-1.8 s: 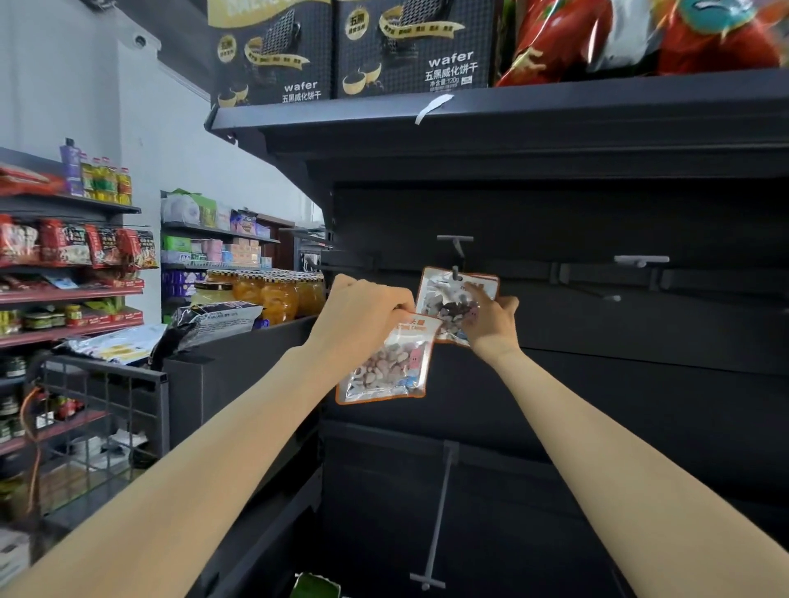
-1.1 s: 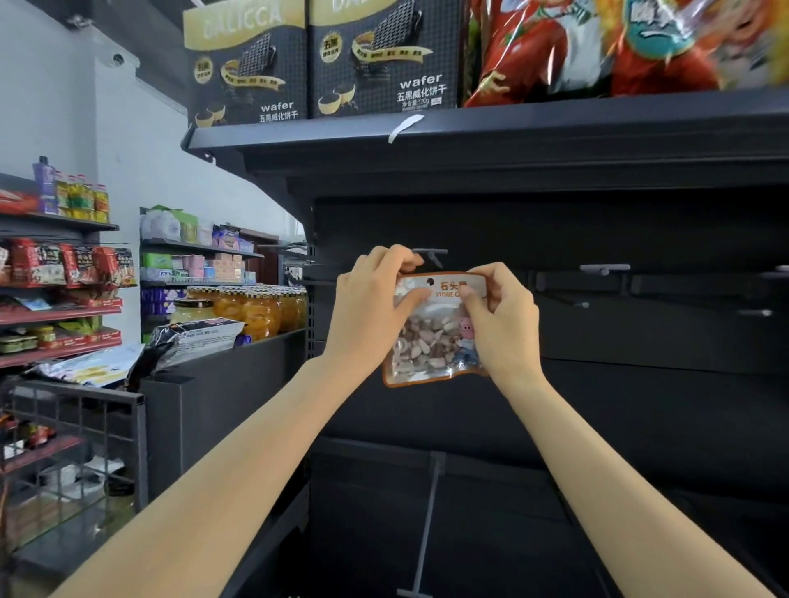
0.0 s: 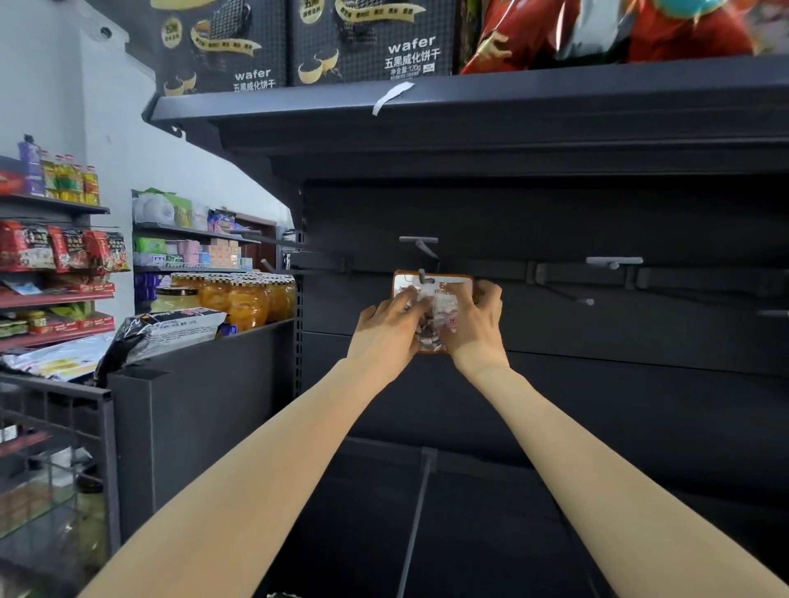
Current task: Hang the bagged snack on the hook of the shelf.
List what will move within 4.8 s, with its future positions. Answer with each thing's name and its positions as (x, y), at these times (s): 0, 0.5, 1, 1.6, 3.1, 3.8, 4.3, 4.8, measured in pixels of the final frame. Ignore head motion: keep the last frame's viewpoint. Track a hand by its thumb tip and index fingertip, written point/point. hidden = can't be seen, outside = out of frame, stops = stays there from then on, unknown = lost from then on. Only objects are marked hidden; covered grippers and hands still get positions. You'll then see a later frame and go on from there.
orange-edged stone candy bag: hidden hidden hidden outside (446, 342) (434, 328) (438, 313) hidden
orange-edged stone candy bag: hidden hidden hidden outside (371, 369) (363, 350) (372, 352) (424, 326)
left hand: (416, 334)/(427, 291) (320, 360)/(321, 336) outside outside (353, 309)/(349, 322) (364, 294)/(366, 302) (369, 297)/(374, 300) (404, 285)/(403, 257)
right hand: (448, 328)/(447, 291) (351, 367)/(340, 360) outside outside (447, 284)/(445, 312) (458, 288)/(462, 275) (449, 307)/(450, 294) (452, 281)/(436, 266)

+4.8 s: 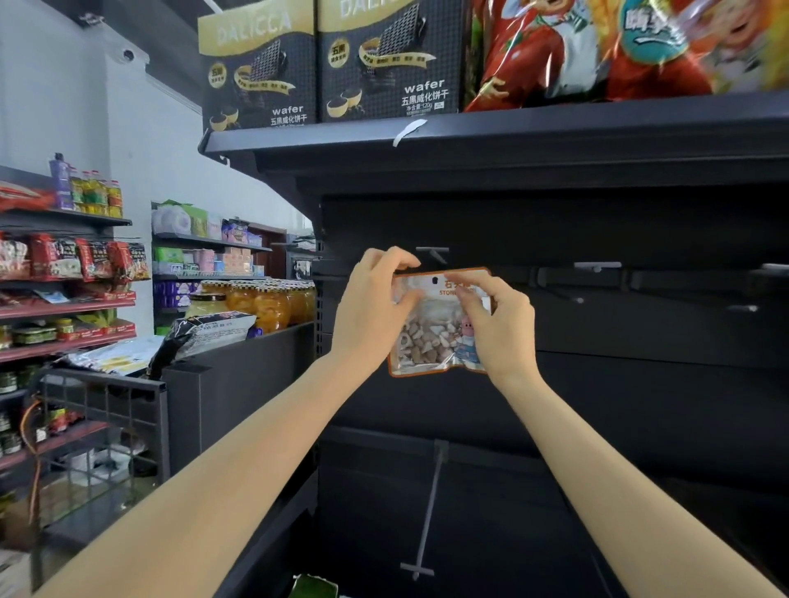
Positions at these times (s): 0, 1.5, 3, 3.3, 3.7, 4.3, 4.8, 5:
orange-edged stone candy bag: hidden hidden hidden outside outside outside (294, 472) (451, 443)
white and green gummy pouch: hidden hidden hidden outside outside outside (324, 453) (480, 433)
left hand: (420, 288)/(419, 264) (430, 341)/(420, 286) outside outside outside outside (273, 431)/(272, 441) (424, 401)/(435, 409)
right hand: (461, 284)/(448, 272) (445, 338)/(451, 283) outside outside outside (52, 554)/(37, 547) (340, 412)/(340, 412) (498, 391)/(480, 399)

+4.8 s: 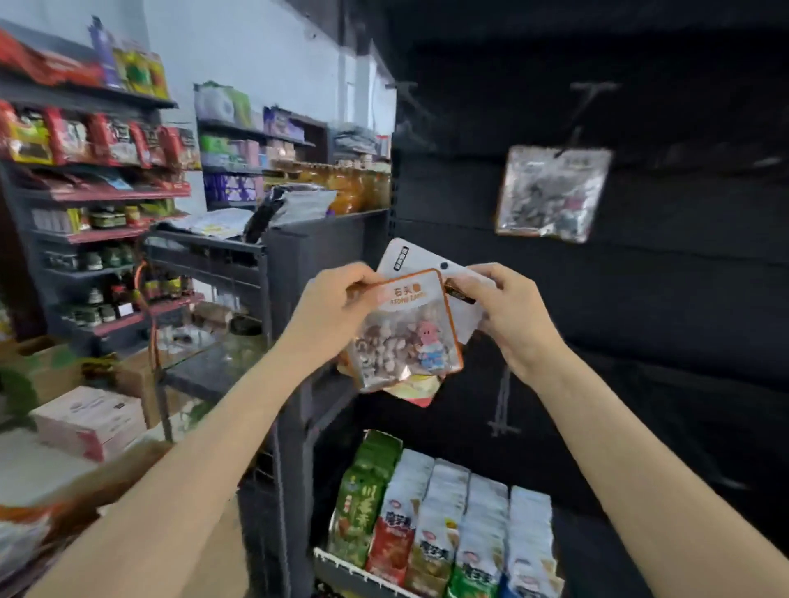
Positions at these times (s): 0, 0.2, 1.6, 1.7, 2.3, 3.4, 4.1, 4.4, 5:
orange-edged stone candy bag: (403, 330) (557, 312) (541, 189) (537, 188) (522, 201) (511, 198) stops
white and green gummy pouch: (434, 314) (609, 301) (688, 257) (676, 252) (646, 243) outside outside outside outside
left hand: (386, 290)/(389, 297) (557, 266)/(574, 272) (563, 123)/(582, 127) (559, 124)/(578, 127) (542, 144)/(565, 143) outside outside outside outside
right hand: (453, 276)/(450, 278) (649, 258)/(622, 267) (735, 174)/(723, 178) (724, 172)/(711, 173) (690, 166)/(672, 170) outside outside outside outside

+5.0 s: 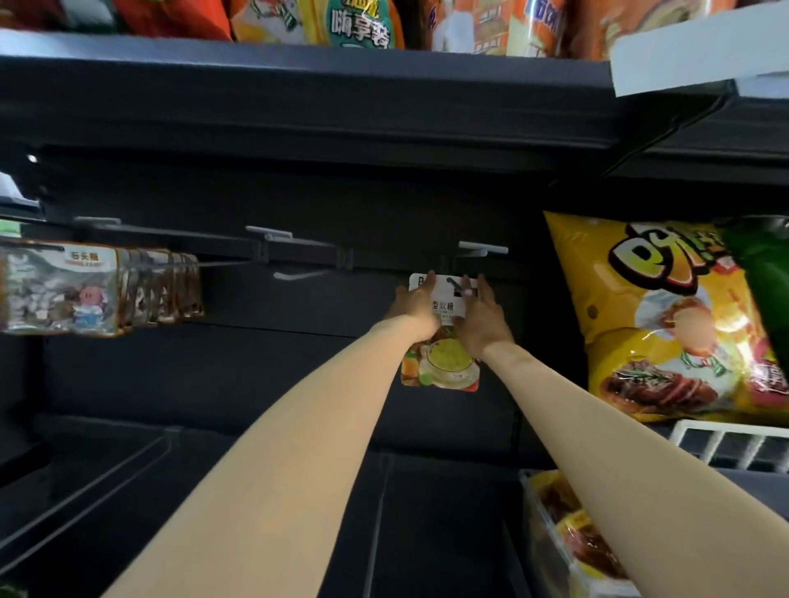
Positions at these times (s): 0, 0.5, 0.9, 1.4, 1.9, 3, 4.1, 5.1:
white and green gummy pouch: hidden hidden hidden hidden outside outside outside (31, 398)
left hand: (430, 314)/(429, 265) (390, 316)/(395, 299) (50, 433)/(69, 427) outside outside outside outside outside
right hand: (461, 318)/(464, 276) (434, 336)/(426, 321) (127, 424)/(98, 426) outside outside outside outside (71, 319)/(42, 322)

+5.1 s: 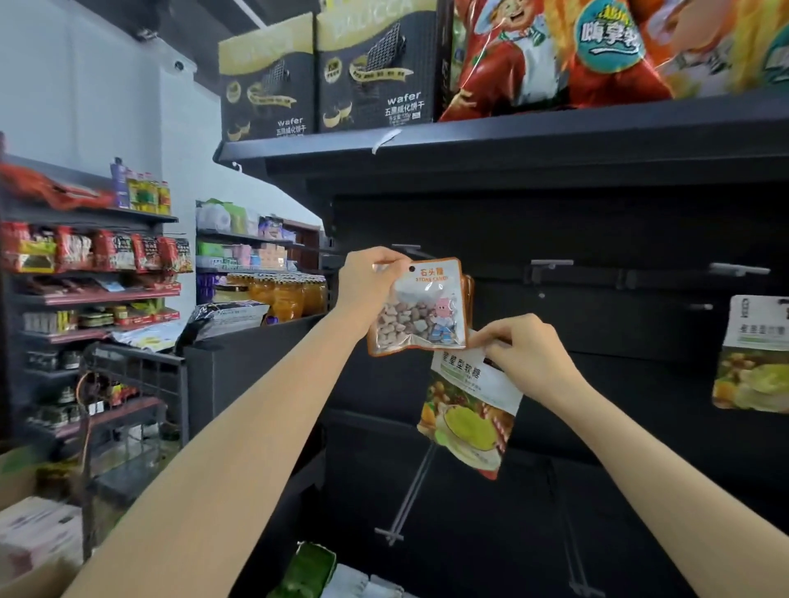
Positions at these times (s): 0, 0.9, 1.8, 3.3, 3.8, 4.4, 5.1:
white and green gummy pouch: (471, 404) (486, 408) (660, 441) outside outside outside hidden
left hand: (403, 257)/(409, 259) (409, 276)/(426, 275) (610, 370)/(640, 347) outside outside/(753, 292) (695, 365)/(686, 350) outside
right hand: (492, 341)/(466, 343) (501, 342)/(483, 349) (675, 369)/(661, 367) outside outside (716, 360)/(693, 348) (57, 569)/(62, 567)

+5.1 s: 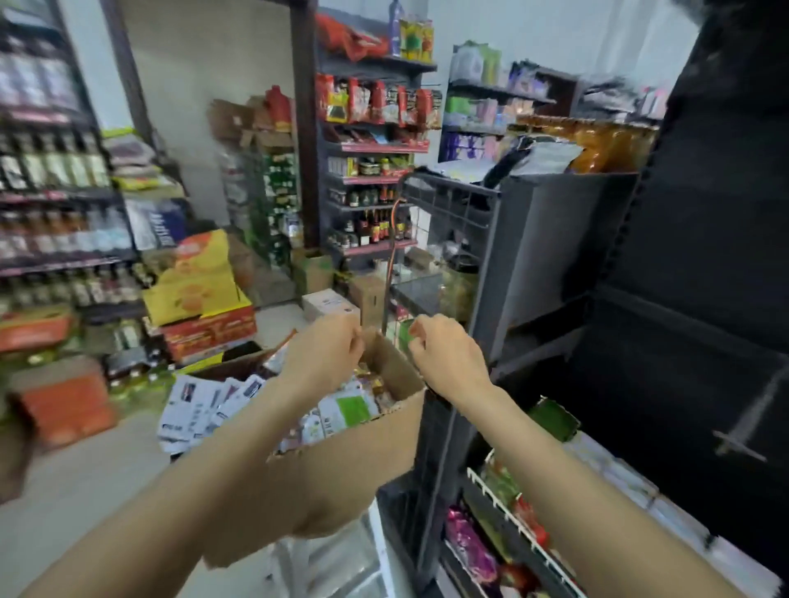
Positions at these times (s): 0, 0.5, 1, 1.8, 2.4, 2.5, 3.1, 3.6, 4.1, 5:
orange-edged stone candy bag: hidden hidden (331, 339) (410, 314) outside outside outside outside outside outside
orange-backed snack bag: hidden (292, 351) (294, 350) (376, 287) outside outside outside outside outside outside
left hand: (357, 332)/(357, 335) (276, 362)/(275, 337) (289, 339)/(286, 340) (395, 267)/(392, 269) outside outside outside outside outside outside
right hand: (419, 334)/(416, 334) (336, 375)/(330, 355) (339, 326)/(346, 333) (408, 266)/(409, 276) outside outside outside outside outside outside

